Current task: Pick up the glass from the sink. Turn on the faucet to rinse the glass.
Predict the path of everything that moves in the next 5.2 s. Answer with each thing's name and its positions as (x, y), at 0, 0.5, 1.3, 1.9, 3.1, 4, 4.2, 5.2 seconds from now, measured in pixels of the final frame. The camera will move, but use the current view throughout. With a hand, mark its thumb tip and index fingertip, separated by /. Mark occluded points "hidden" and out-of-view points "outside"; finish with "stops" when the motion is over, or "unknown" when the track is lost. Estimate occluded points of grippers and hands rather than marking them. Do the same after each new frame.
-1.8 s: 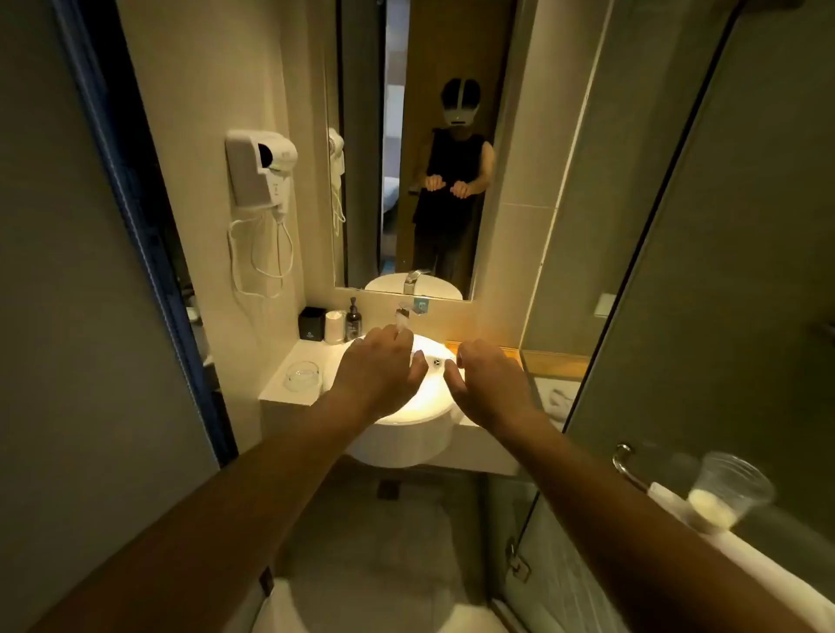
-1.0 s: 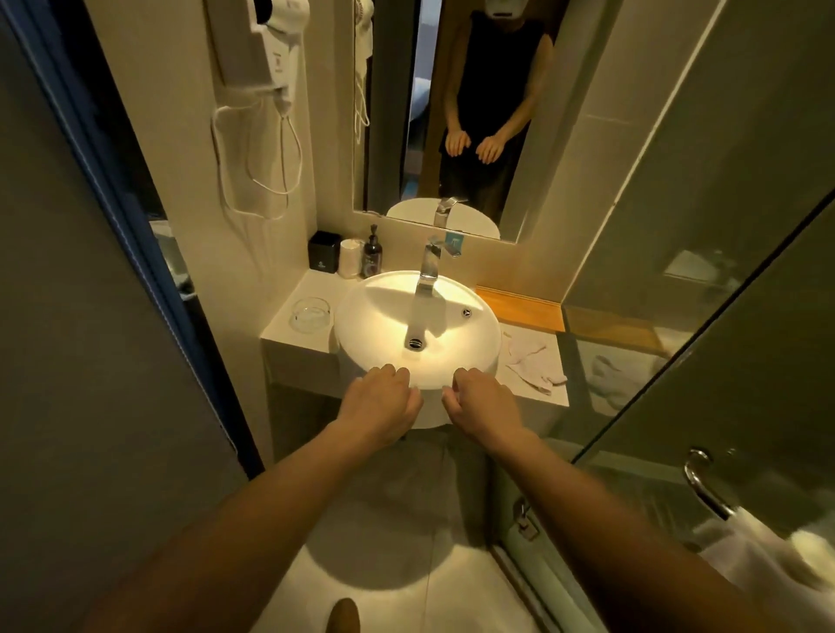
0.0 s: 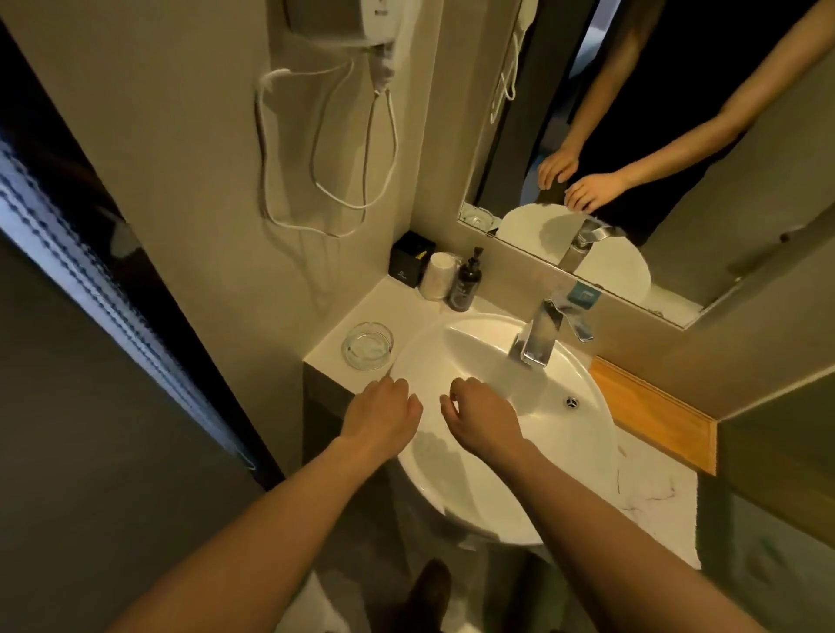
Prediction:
clear glass dish: (368, 345) (368, 345) (370, 347) (370, 346) (492, 403) (513, 393) (510, 392) (508, 399)
left hand: (415, 391)/(404, 402) (378, 366)/(374, 386) (353, 335)/(343, 352) (347, 335)/(343, 350) (472, 384)/(481, 385) (493, 378)/(505, 377) (491, 375)/(497, 371) (502, 381)/(501, 374)
right hand: (443, 393)/(456, 405) (418, 345)/(429, 350) (382, 327)/(396, 334) (386, 327)/(397, 334) (519, 394)/(532, 420) (575, 314)/(580, 313) (583, 341)/(597, 337) (528, 387)/(522, 383)

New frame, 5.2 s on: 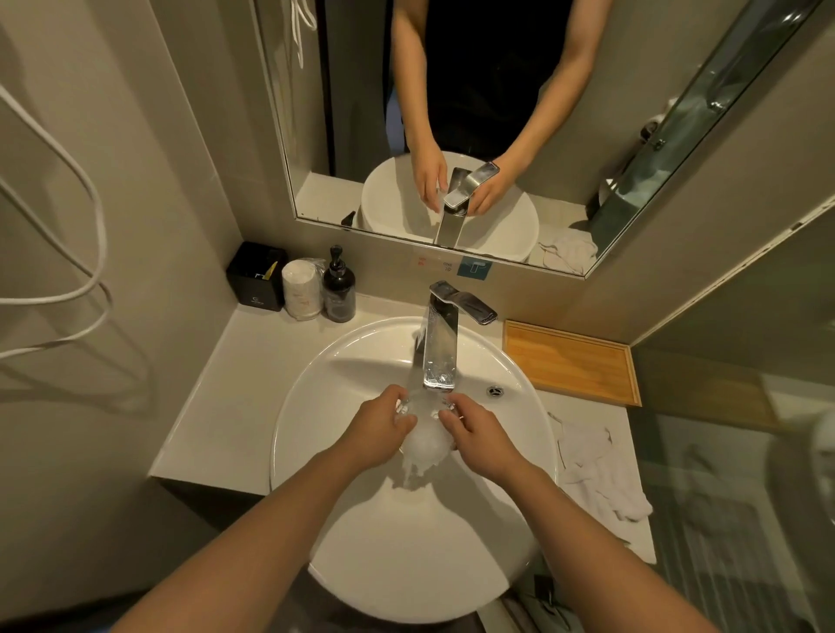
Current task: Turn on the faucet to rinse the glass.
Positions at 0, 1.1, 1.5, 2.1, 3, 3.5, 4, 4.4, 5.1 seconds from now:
right hand: (442, 410)/(435, 404) (446, 410)/(443, 407) (440, 421)/(439, 424) (436, 415)/(430, 410) (431, 416)/(432, 420) (433, 422)/(432, 416) (438, 418)/(434, 405) stops

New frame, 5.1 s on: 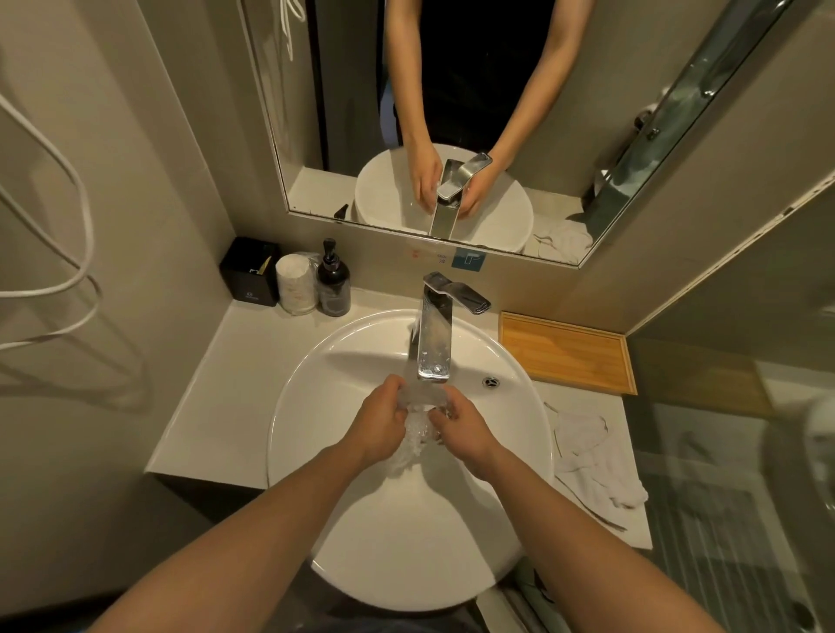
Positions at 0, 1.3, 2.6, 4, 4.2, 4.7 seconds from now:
left hand: (399, 406)/(405, 394) (421, 411)/(411, 386) (423, 422)/(410, 396) (413, 421)/(400, 405) (410, 419)/(407, 416) (412, 420)/(399, 401)
right hand: (436, 414)/(424, 393) (420, 414)/(424, 385) (431, 419)/(427, 382) (419, 421)/(416, 380) (416, 425)/(422, 388) (426, 423)/(428, 394)

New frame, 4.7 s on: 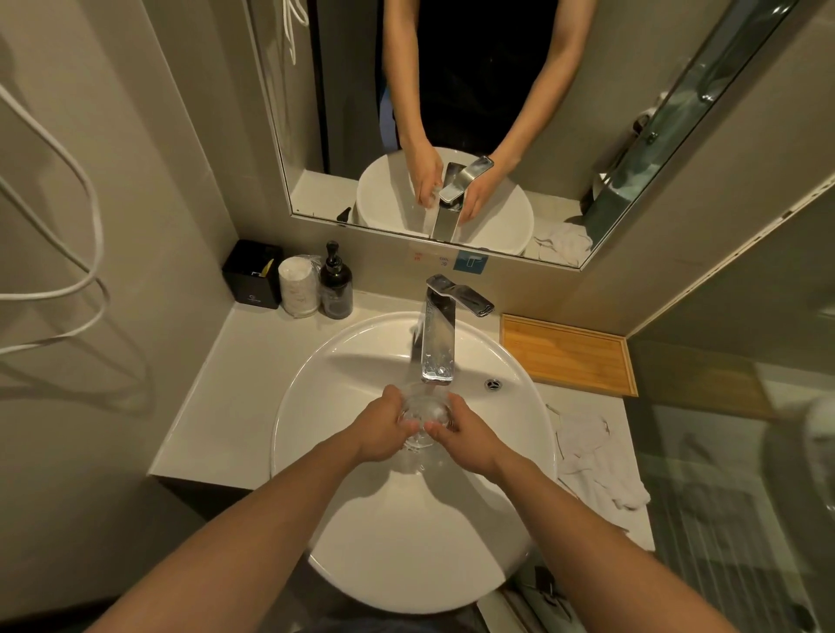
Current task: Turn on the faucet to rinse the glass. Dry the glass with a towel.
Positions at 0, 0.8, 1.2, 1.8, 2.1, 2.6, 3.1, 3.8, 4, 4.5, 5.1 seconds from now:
clear glass dish: (424, 415) (423, 421) (422, 417) (426, 431) (436, 430) (492, 444) (541, 442) (549, 429) (557, 427) (572, 423) (572, 407)
small white towel: (598, 463) (598, 463) (598, 463) (598, 463) (598, 463) (598, 463) (598, 463) (588, 462) (615, 432) (573, 423) (586, 402)
left hand: (415, 422)/(402, 404) (413, 424)/(400, 406) (415, 422)/(400, 408) (419, 429)/(410, 417) (426, 435)/(420, 414) (465, 468)/(479, 420) (523, 440)/(515, 424) (531, 426)/(522, 409) (539, 423)/(531, 407) (561, 419)/(550, 397) (553, 409)/(542, 385)
right hand: (429, 425)/(431, 396) (479, 380)/(474, 340) (492, 374)/(483, 316) (443, 427)/(439, 410) (461, 419)/(462, 420) (521, 451)/(509, 442) (576, 441)/(568, 422) (598, 466)/(590, 454) (629, 446)/(637, 406) (586, 429)/(583, 396) (580, 397)/(578, 357)

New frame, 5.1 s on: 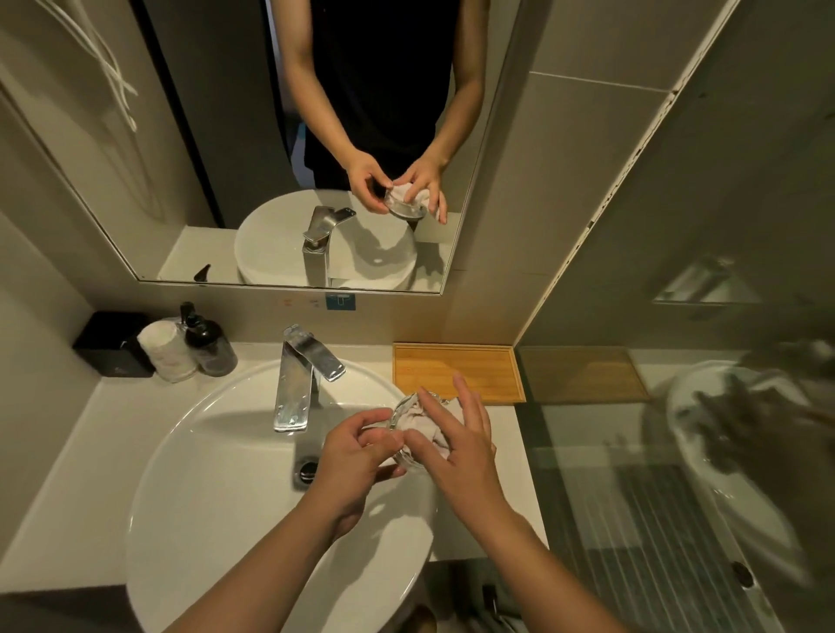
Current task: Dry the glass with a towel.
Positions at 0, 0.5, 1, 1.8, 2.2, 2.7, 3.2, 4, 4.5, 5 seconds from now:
clear glass dish: (420, 433) (415, 443) (419, 438) (423, 448) (426, 446) (431, 459) (429, 459) (433, 454) (427, 461) (436, 446)
small white towel: (428, 427) (420, 441) (431, 432) (434, 439) (432, 434) (439, 446) (431, 445) (437, 438) (426, 448) (436, 437)
left hand: (400, 439)/(393, 416) (402, 432)/(407, 419) (413, 443)/(401, 417) (397, 427)/(412, 425) (403, 418)/(415, 431) (416, 433)/(431, 443) (416, 422)/(424, 441) (422, 422)/(428, 437) stops
right hand: (403, 427)/(414, 385) (409, 440)/(420, 391) (425, 439)/(439, 405) (431, 444)/(439, 414) (427, 440)/(439, 394) (434, 448)/(437, 406) (428, 448)/(416, 405) (429, 445)/(431, 401) (423, 454)/(415, 412) (435, 443)/(437, 399)

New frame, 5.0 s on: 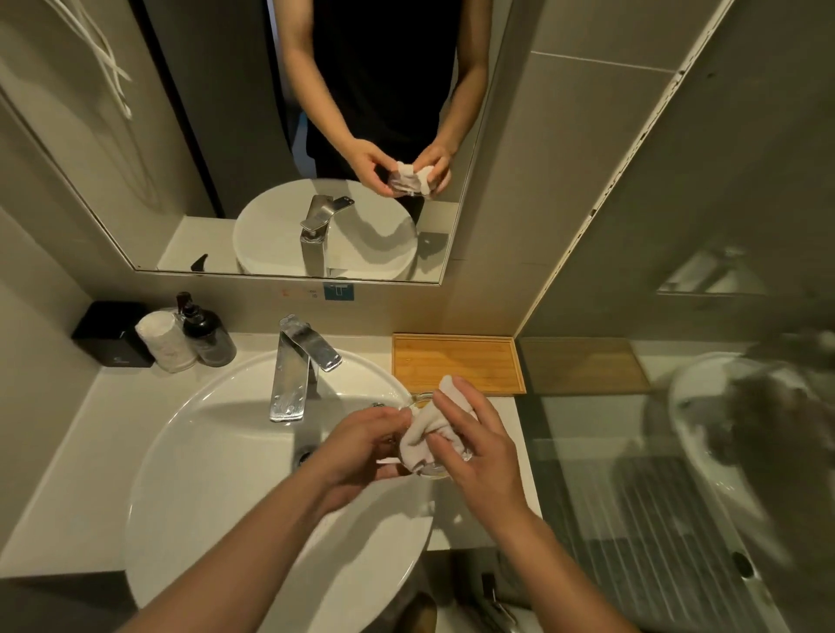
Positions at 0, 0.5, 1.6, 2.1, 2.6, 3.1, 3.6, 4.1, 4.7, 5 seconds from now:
clear glass dish: (432, 437) (436, 433) (438, 442) (454, 438) (470, 449) (452, 412) (453, 420) (485, 420) (494, 427) (504, 426)
small white towel: (432, 428) (447, 427) (446, 437) (465, 434) (473, 431) (534, 417) (497, 420) (511, 424) (519, 432) (520, 427)
left hand: (415, 419)/(420, 424) (424, 433)/(435, 436) (420, 424)/(433, 436) (439, 444)/(439, 399) (457, 456)/(441, 443) (434, 419)/(428, 424) (460, 435)/(448, 439) (465, 443)/(470, 452) (491, 445)/(499, 458) (505, 433)/(508, 452)
right hand: (431, 433)/(433, 389) (443, 429)/(455, 388) (444, 432)/(454, 394) (474, 417)/(478, 397) (501, 398)/(491, 398) (529, 404)/(524, 381) (475, 407)/(490, 370) (537, 399)/(516, 379) (525, 416)/(520, 394) (523, 415)/(524, 407)

